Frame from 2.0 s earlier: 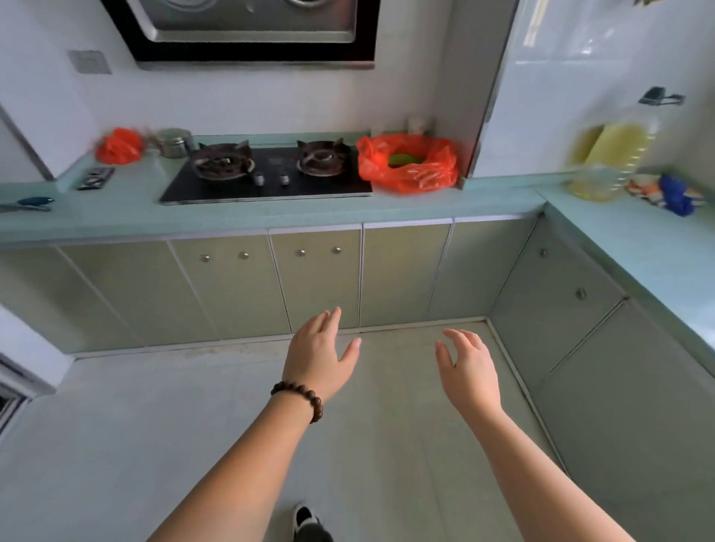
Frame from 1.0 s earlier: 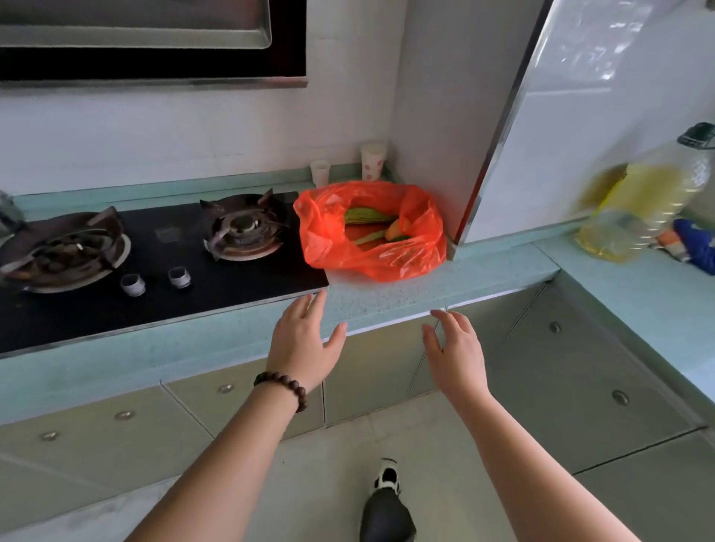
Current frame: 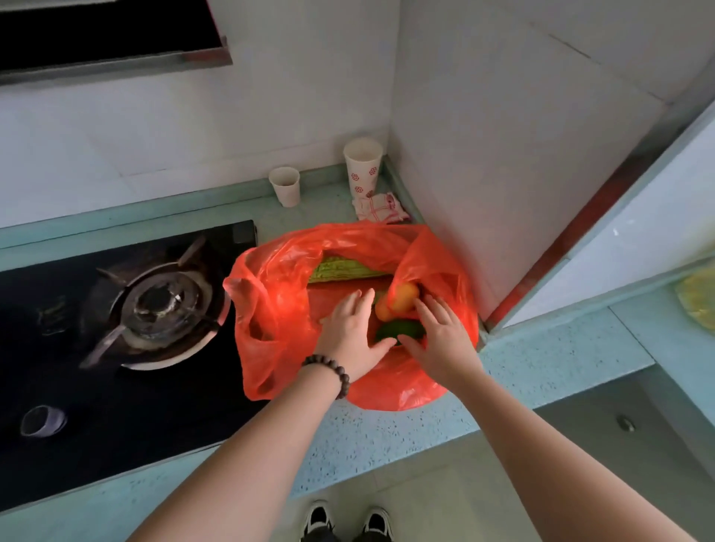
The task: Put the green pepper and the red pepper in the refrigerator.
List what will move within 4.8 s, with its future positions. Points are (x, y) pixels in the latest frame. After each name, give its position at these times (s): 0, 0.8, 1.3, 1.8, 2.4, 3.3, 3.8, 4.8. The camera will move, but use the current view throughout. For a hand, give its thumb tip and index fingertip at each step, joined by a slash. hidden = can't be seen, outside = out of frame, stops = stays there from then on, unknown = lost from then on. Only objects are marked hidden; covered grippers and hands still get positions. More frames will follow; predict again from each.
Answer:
green bell pepper: (399, 331) (399, 331) (375, 346) (351, 334) (361, 294) outside hidden hidden
red bell pepper: hidden (400, 312) (400, 312) (390, 324) (422, 300) hidden hidden hidden
large red plastic bag: (352, 315) (335, 321) (343, 324) (345, 330) (345, 330) (345, 330) hidden hidden
left hand: (397, 335)/(370, 283) (378, 367)/(341, 295) (393, 366)/(368, 309) (371, 355)/(342, 306) (385, 319)/(351, 263) outside unknown
right hand: (399, 334)/(418, 297) (384, 344)/(422, 304) (385, 299)/(405, 266) (390, 350)/(394, 291) (399, 322)/(438, 269) unknown

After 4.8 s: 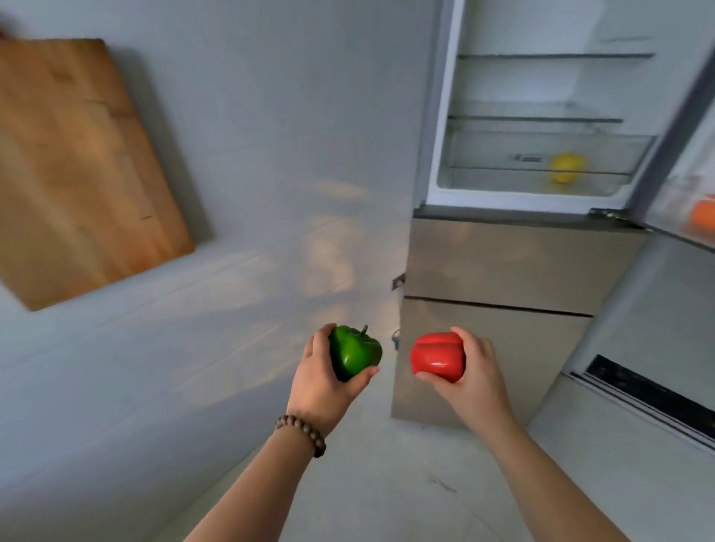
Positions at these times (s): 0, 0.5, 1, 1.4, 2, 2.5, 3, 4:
green bell pepper: (354, 352) (446, 266) (514, 138) (526, 88) (547, 92) (558, 91) (560, 85) (552, 89)
red bell pepper: (438, 355) (520, 284) (568, 149) (583, 88) (585, 87) (586, 87) (587, 87) (569, 84)
left hand: (377, 368)/(338, 323) (464, 282)/(438, 243) (531, 144)/(510, 121) (535, 104)/(518, 73) (553, 99)/(540, 82) (568, 88)/(550, 88) (566, 93)/(542, 83) (533, 118)/(510, 116)
right hand: (416, 376)/(451, 325) (493, 305)/(545, 273) (543, 177)/(594, 137) (564, 117)/(611, 76) (574, 112)/(609, 82) (579, 110)/(608, 86) (578, 110)/(606, 85) (564, 104)/(584, 94)

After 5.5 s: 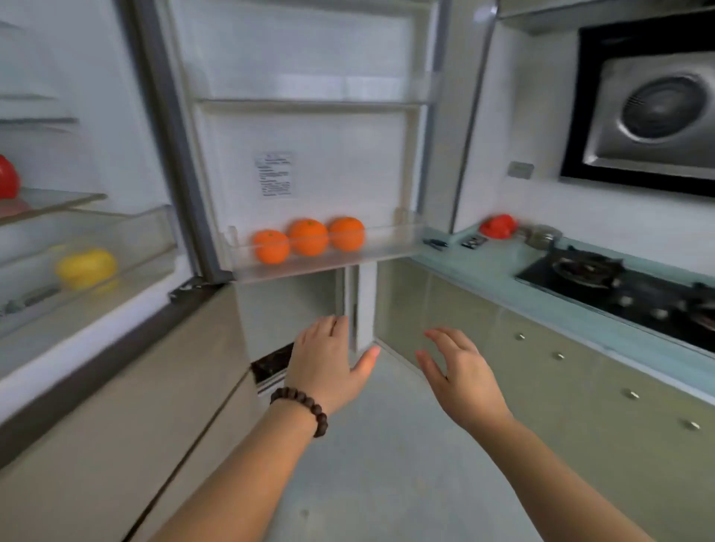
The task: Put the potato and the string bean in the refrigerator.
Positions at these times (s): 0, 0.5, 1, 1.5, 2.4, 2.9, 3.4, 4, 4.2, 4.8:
left hand: (376, 343)/(346, 317) (697, 481)/(632, 423) outside outside outside outside outside outside outside outside
right hand: (419, 349)/(424, 329) outside outside outside outside outside outside outside outside outside

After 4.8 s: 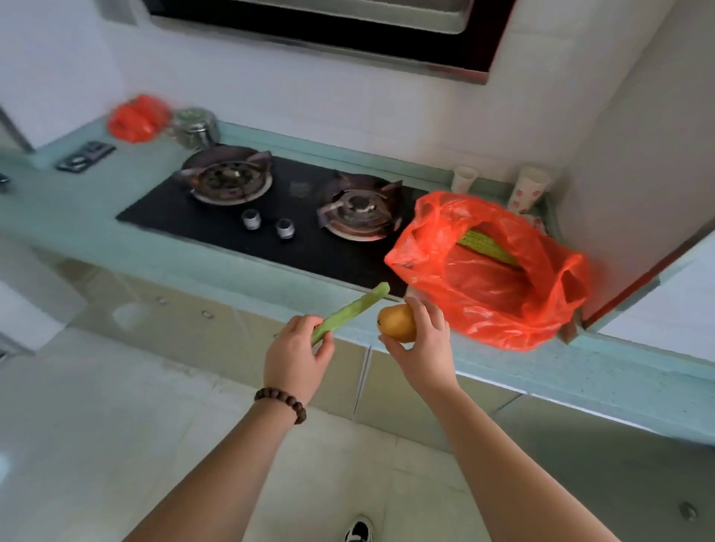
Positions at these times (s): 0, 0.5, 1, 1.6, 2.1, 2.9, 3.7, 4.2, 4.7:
yellow potato: (397, 323) outside hidden hidden hidden hidden hidden hidden hidden
flat green string bean: (350, 312) outside hidden hidden hidden hidden hidden hidden hidden
left hand: (328, 334)/(322, 327) outside unknown
right hand: (382, 335)/(404, 298) outside unknown

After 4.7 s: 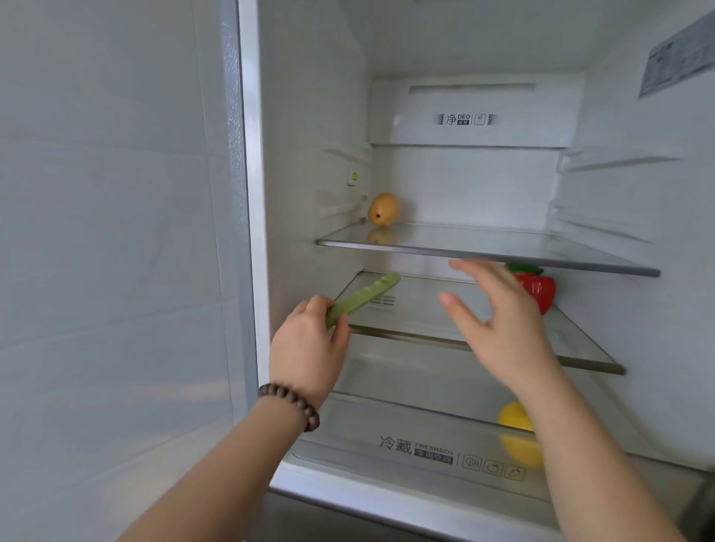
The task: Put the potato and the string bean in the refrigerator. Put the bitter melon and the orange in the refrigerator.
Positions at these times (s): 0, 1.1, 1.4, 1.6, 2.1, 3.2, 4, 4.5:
flat green string bean: (362, 297) (374, 290) (369, 286) (363, 283) (359, 280) hidden hidden hidden
left hand: (340, 312)/(332, 307) (384, 331)/(371, 303) (388, 324)/(361, 308) (391, 319)/(359, 301) (399, 312)/(381, 287) unknown
right hand: (443, 292)/(447, 262) (439, 361)/(445, 321) (438, 362)/(444, 320) (438, 363)/(444, 323) (440, 367)/(444, 326) unknown

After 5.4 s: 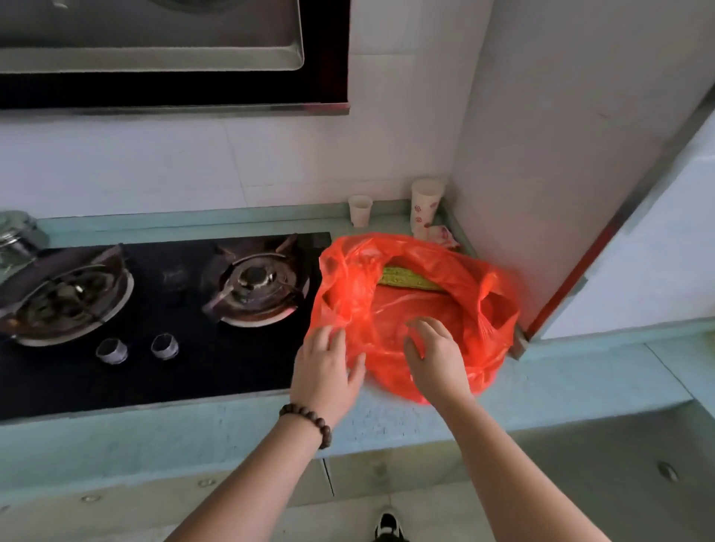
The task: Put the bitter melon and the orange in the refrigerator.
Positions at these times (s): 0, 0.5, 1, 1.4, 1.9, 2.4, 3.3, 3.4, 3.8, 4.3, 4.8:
bumpy green bitter melon: (408, 278) (408, 278) (408, 278) (408, 278) (406, 276) (416, 284) (411, 266) (416, 256) (443, 198) (389, 243) outside
orange: hidden hidden (383, 246) (383, 246) (384, 258) (381, 263) (359, 245) (364, 237) (380, 220) (316, 291) hidden
large red plastic bag: (413, 316) (411, 321) (420, 327) (418, 321) (411, 336) stops
left hand: (363, 352)/(342, 333) (385, 289)/(353, 254) (369, 257)/(370, 267) (374, 256)/(368, 245) (398, 281)/(380, 253) (385, 296)/(376, 253) (371, 275)/(347, 241) (378, 266)/(347, 232) (394, 250)/(357, 210) (344, 308)/(288, 265) unknown
right hand: (408, 339)/(406, 324) (393, 276)/(382, 252) (400, 270)/(399, 262) (409, 258)/(406, 257) (405, 288)/(403, 261) (416, 294)/(415, 270) (419, 287)/(414, 262) (419, 276)/(417, 249) (433, 209)/(440, 189) (379, 249)/(380, 222) outside

